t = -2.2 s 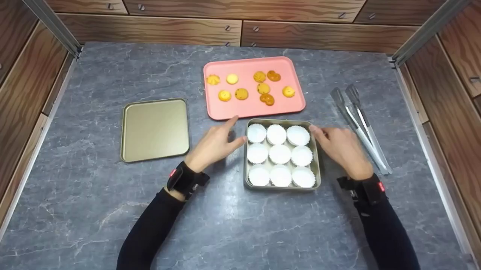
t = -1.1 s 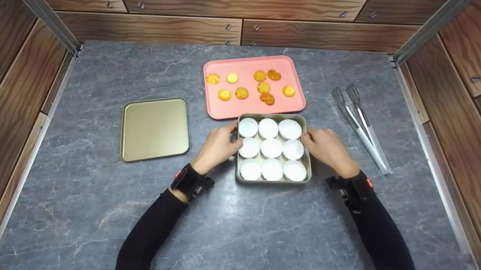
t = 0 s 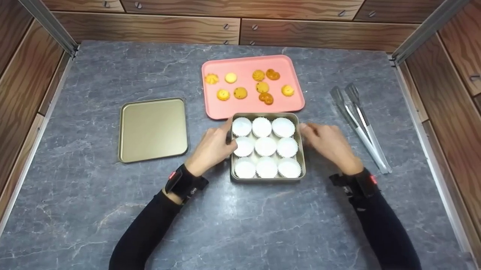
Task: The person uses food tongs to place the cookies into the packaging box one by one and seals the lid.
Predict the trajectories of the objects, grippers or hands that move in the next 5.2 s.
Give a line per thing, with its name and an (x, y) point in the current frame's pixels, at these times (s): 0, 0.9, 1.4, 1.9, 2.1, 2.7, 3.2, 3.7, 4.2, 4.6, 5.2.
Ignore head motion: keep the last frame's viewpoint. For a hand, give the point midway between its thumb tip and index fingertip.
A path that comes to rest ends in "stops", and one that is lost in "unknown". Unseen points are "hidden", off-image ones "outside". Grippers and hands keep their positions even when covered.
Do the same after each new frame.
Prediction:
metal food tongs: (362, 128) (362, 127) (364, 124) (349, 112) (339, 114) (326, 113) (323, 111) (323, 111) (326, 113) (327, 114) (319, 126)
yellow swirl cookie: (288, 90) (288, 90) (288, 90) (288, 90) (288, 90) (288, 90) (289, 89) (289, 89) (292, 88) (293, 87) (280, 95)
right hand: (307, 130) (365, 135) (366, 133) (352, 119) (341, 121) (328, 123) (325, 122) (324, 122) (326, 121) (328, 124) (322, 134)

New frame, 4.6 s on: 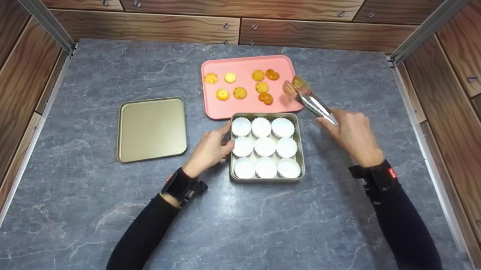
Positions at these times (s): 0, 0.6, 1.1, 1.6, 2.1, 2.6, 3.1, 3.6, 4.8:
metal food tongs: (327, 115) (318, 127) (301, 136) (289, 136) (289, 136) (297, 133) (308, 112) stops
yellow swirl cookie: (293, 87) (279, 95) (253, 116) (243, 125) (244, 127) (241, 130) stops
right hand: (327, 124) (321, 134) (303, 143) (293, 146) (291, 144) (301, 139) (312, 124) (309, 119) (310, 119)

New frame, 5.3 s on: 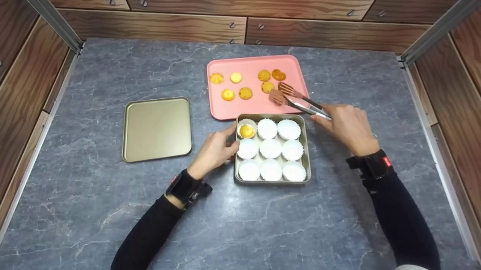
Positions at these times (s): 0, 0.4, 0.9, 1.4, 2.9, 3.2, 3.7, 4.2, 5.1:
metal food tongs: (316, 111) (320, 113) (325, 125) (319, 134) (312, 140) (315, 138) (322, 116) (315, 97) (297, 85)
brown pretzel-shaped cookie: (280, 95) (281, 94) (279, 102) (274, 115) (267, 129) stops
right hand: (322, 121) (323, 122) (328, 133) (324, 140) (317, 147) (318, 145) (328, 124) (320, 106) (305, 100)

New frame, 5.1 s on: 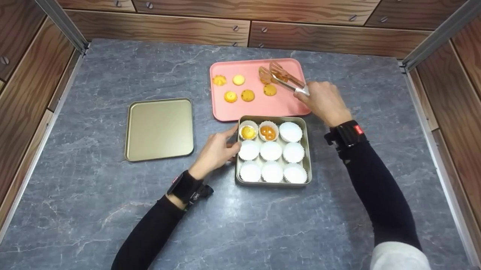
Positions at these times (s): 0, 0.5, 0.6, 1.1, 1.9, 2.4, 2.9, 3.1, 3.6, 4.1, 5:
metal food tongs: (299, 89) (299, 91) (299, 92) (302, 91) (310, 95) (317, 106) (332, 119) (338, 129) (343, 139) (340, 144) (332, 143)
golden ridged round cookie: (266, 77) (267, 77) (268, 77) (271, 76) (276, 76) (280, 81) (291, 92) (293, 99) (293, 114) (292, 121) (288, 124)
right hand: (307, 103) (305, 105) (306, 105) (307, 105) (315, 108) (323, 118) (337, 133) (341, 139) (346, 148) (343, 151) (336, 150)

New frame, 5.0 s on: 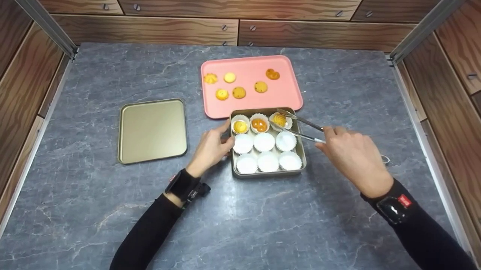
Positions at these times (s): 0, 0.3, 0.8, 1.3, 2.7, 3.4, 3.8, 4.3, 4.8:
metal food tongs: (322, 137) (322, 137) (328, 124) (324, 104) (306, 87) (309, 89) (312, 92) (314, 99) (312, 105)
right hand: (327, 143) (327, 144) (329, 129) (330, 114) (311, 98) (314, 102) (315, 101) (316, 107) (317, 116)

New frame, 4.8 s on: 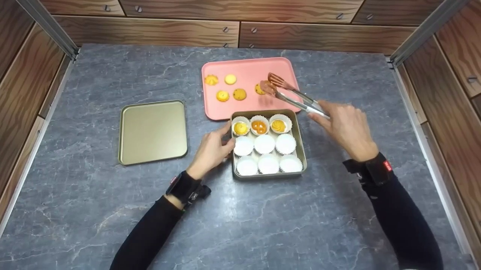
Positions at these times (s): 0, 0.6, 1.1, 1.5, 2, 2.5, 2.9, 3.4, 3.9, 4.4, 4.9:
metal food tongs: (313, 107) (311, 125) (306, 139) (301, 150) (294, 155) (292, 155) (292, 155) (297, 152) (309, 130) (308, 109) (305, 103)
brown pretzel-shaped cookie: (271, 84) (265, 100) (256, 117) (251, 132) (245, 141) (244, 143) (243, 144) (243, 149) stops
right hand: (317, 118) (317, 132) (314, 145) (310, 157) (303, 160) (301, 160) (300, 161) (305, 158) (316, 137) (312, 117) (312, 117)

